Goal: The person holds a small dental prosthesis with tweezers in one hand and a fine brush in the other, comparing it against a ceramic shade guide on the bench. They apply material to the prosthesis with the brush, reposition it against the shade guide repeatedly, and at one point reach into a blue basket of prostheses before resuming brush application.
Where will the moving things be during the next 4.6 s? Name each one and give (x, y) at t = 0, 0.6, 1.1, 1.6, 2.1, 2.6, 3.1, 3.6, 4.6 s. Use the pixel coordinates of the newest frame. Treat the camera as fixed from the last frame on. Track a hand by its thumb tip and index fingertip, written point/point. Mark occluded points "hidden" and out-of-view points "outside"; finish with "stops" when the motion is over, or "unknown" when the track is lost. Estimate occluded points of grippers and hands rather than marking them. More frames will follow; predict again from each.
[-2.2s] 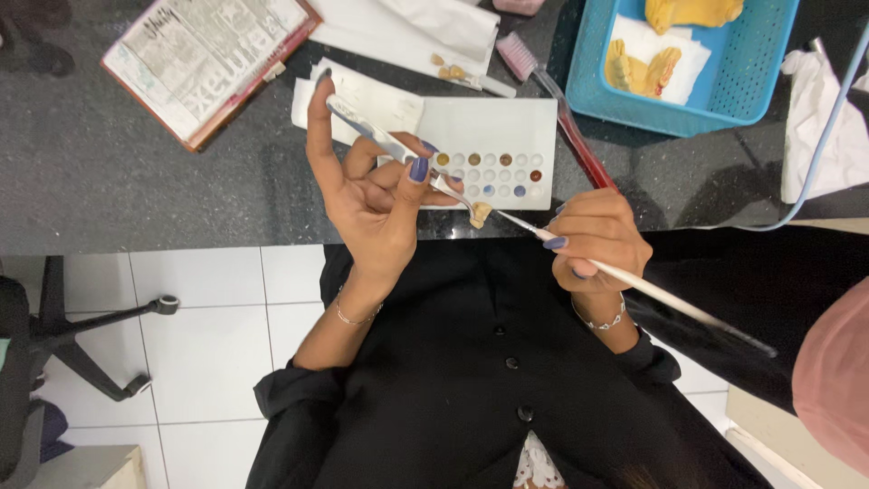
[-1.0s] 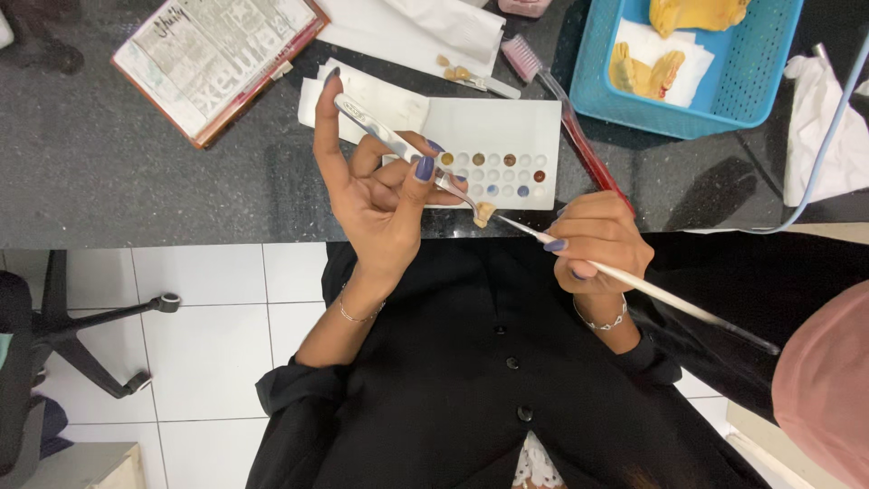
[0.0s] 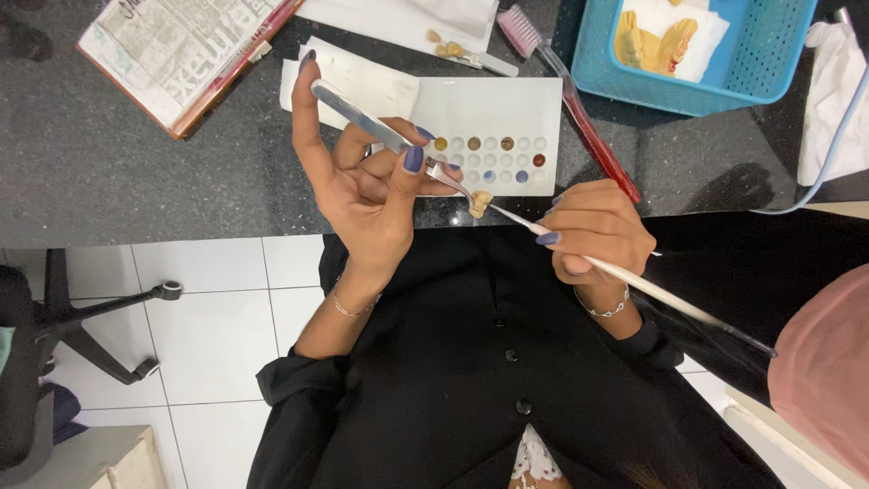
fine white-handled brush: (631, 278) (635, 283) (645, 280) (655, 282) (666, 206) (660, 203) (671, 210) (680, 222) (642, 239)
right hand: (565, 263)/(555, 234) (556, 266)/(546, 236) (565, 263)/(554, 235) (588, 265)/(571, 235) (591, 189)/(587, 175) (582, 178)/(580, 168) (589, 185)/(586, 174) (598, 196)/(592, 179) (588, 221)/(566, 213)

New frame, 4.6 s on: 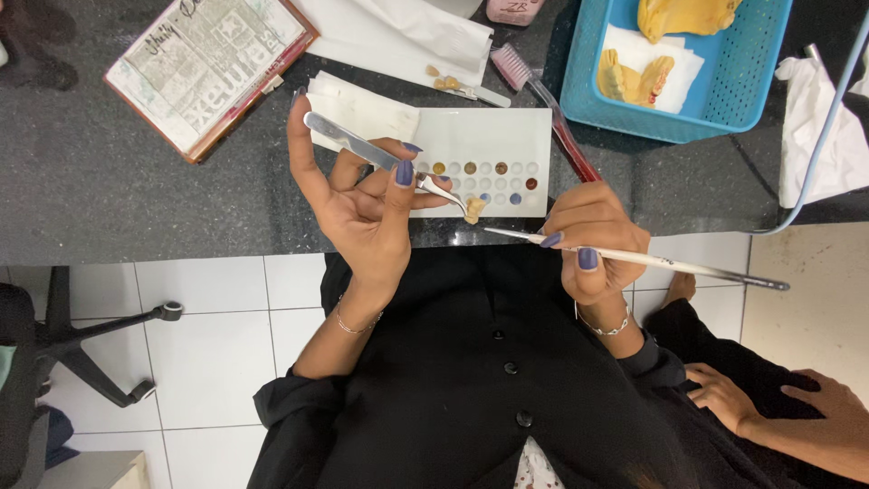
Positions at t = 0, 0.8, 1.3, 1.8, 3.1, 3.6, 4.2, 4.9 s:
curved metal tweezers: (383, 160) (382, 161) (381, 162) (382, 161) (355, 163) (359, 161) stops
small beige dental prosthesis: (474, 209) (473, 212) (472, 214) (473, 214) (458, 198) stops
fine white-handled brush: (634, 258) (630, 267) (628, 271) (630, 273) (608, 267) (608, 269) (603, 270) (611, 271)
left hand: (405, 168)/(303, 120) (402, 170)/(300, 121) (401, 170)/(300, 123) (402, 172)/(300, 124) (368, 167)/(236, 142) (373, 167)/(247, 141) (377, 170)/(251, 147) (381, 165)/(259, 136)
right hand: (581, 241)/(560, 234) (574, 245)/(559, 237) (569, 249)/(555, 241) (571, 247)/(554, 242) (583, 269)/(560, 244) (582, 267)/(561, 244) stops

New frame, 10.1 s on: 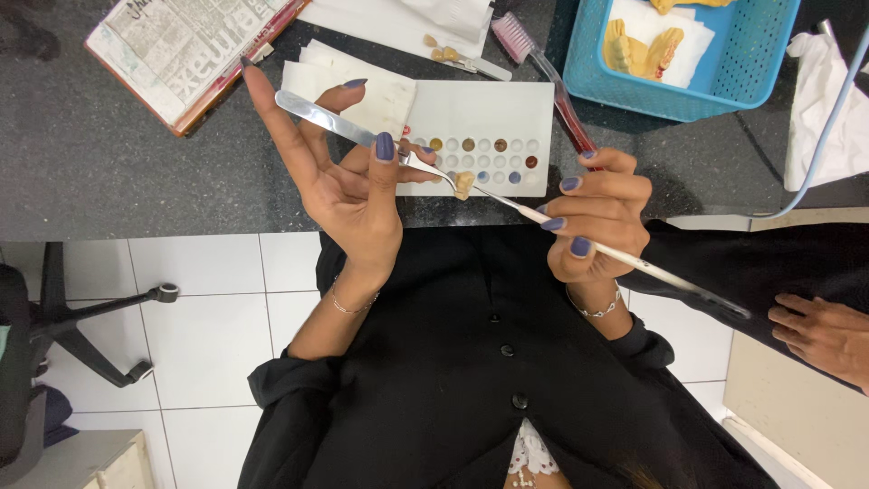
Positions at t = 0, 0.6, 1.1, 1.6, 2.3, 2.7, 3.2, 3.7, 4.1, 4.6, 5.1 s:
curved metal tweezers: (367, 139) (384, 151) (415, 164) (417, 163) (390, 169) (386, 165) (392, 162) (396, 166) (406, 167) stops
small beige dental prosthesis: (463, 185) (469, 209) (473, 232) (477, 230) (465, 229) (472, 212) (477, 212) (474, 227) stops
fine white-handled brush: (610, 251) (627, 231) (621, 211) (624, 213) (615, 206) (646, 203) (678, 197) (690, 204) (671, 202) (659, 190) (659, 192)
left hand: (382, 142)/(255, 105) (404, 158)/(303, 100) (419, 168)/(370, 98) (425, 168)/(375, 103) (396, 169)/(321, 111) (391, 163)/(323, 103) (400, 164)/(339, 102) (403, 167)/(348, 100) (414, 170)/(368, 103) (418, 170)/(373, 105) (420, 171)/(375, 101)
right hand: (580, 239)/(560, 221) (607, 231)/(589, 202) (611, 210)/(603, 184) (598, 203)/(605, 189) (585, 193)/(598, 181) (604, 180)/(606, 163) (585, 172)/(585, 165) (602, 176)/(597, 165) (574, 180)/(574, 175) (563, 172)/(564, 168) (562, 173)/(563, 170)

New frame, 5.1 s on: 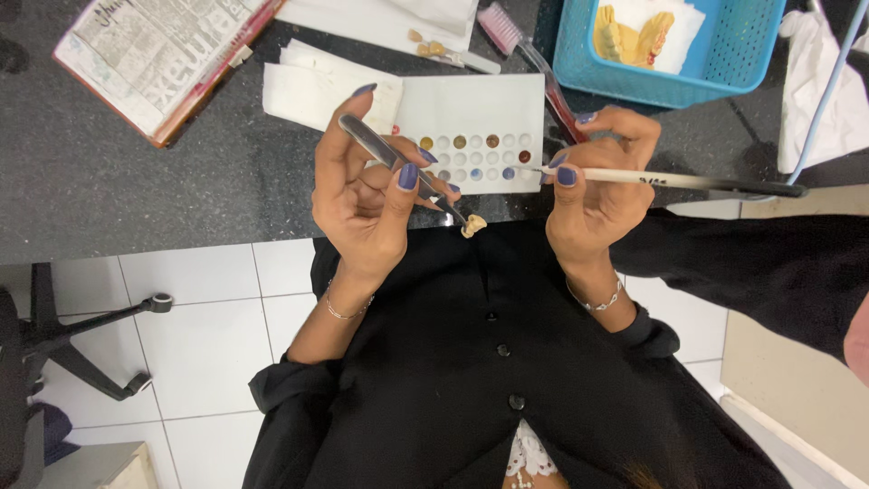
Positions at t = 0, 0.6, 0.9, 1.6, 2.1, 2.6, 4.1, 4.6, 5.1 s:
curved metal tweezers: (401, 167) (405, 166) (405, 166) (409, 164) (405, 163) (399, 162) (383, 138) stops
small beige dental prosthesis: (472, 225) (474, 224) (475, 223) (477, 219) (477, 218) (477, 218) (472, 202) stops
fine white-handled brush: (654, 179) (654, 182) (655, 187) (669, 188) (668, 184) (662, 180) (636, 274) stops
left hand: (411, 169)/(362, 100) (412, 169)/(368, 104) (414, 169)/(370, 99) (415, 169)/(375, 101) (415, 166)/(368, 100) (407, 167)/(356, 98) (389, 137)/(303, 83) stops
right hand: (556, 164)/(556, 161) (560, 161)/(556, 159) (560, 165)/(556, 161) (568, 170)/(568, 162) (565, 165)/(561, 160) (559, 165)/(556, 162) (557, 260)/(550, 231) stops

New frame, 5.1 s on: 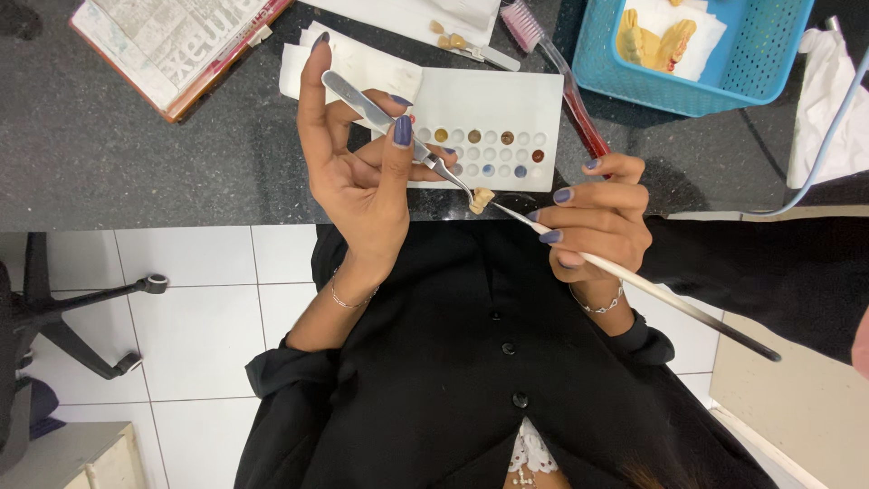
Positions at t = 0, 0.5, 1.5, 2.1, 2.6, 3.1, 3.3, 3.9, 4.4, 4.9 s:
fine white-handled brush: (634, 280) (634, 281) (630, 281) (630, 285) (626, 282) (628, 284) (682, 236) (673, 176) (676, 188) (673, 188)
right hand: (557, 263)/(551, 233) (559, 264)/(549, 233) (556, 265)/(546, 234) (553, 267)/(549, 236) (552, 271)/(544, 238) (556, 266)/(548, 239) (601, 217)/(586, 197) (574, 164)/(569, 158) stops

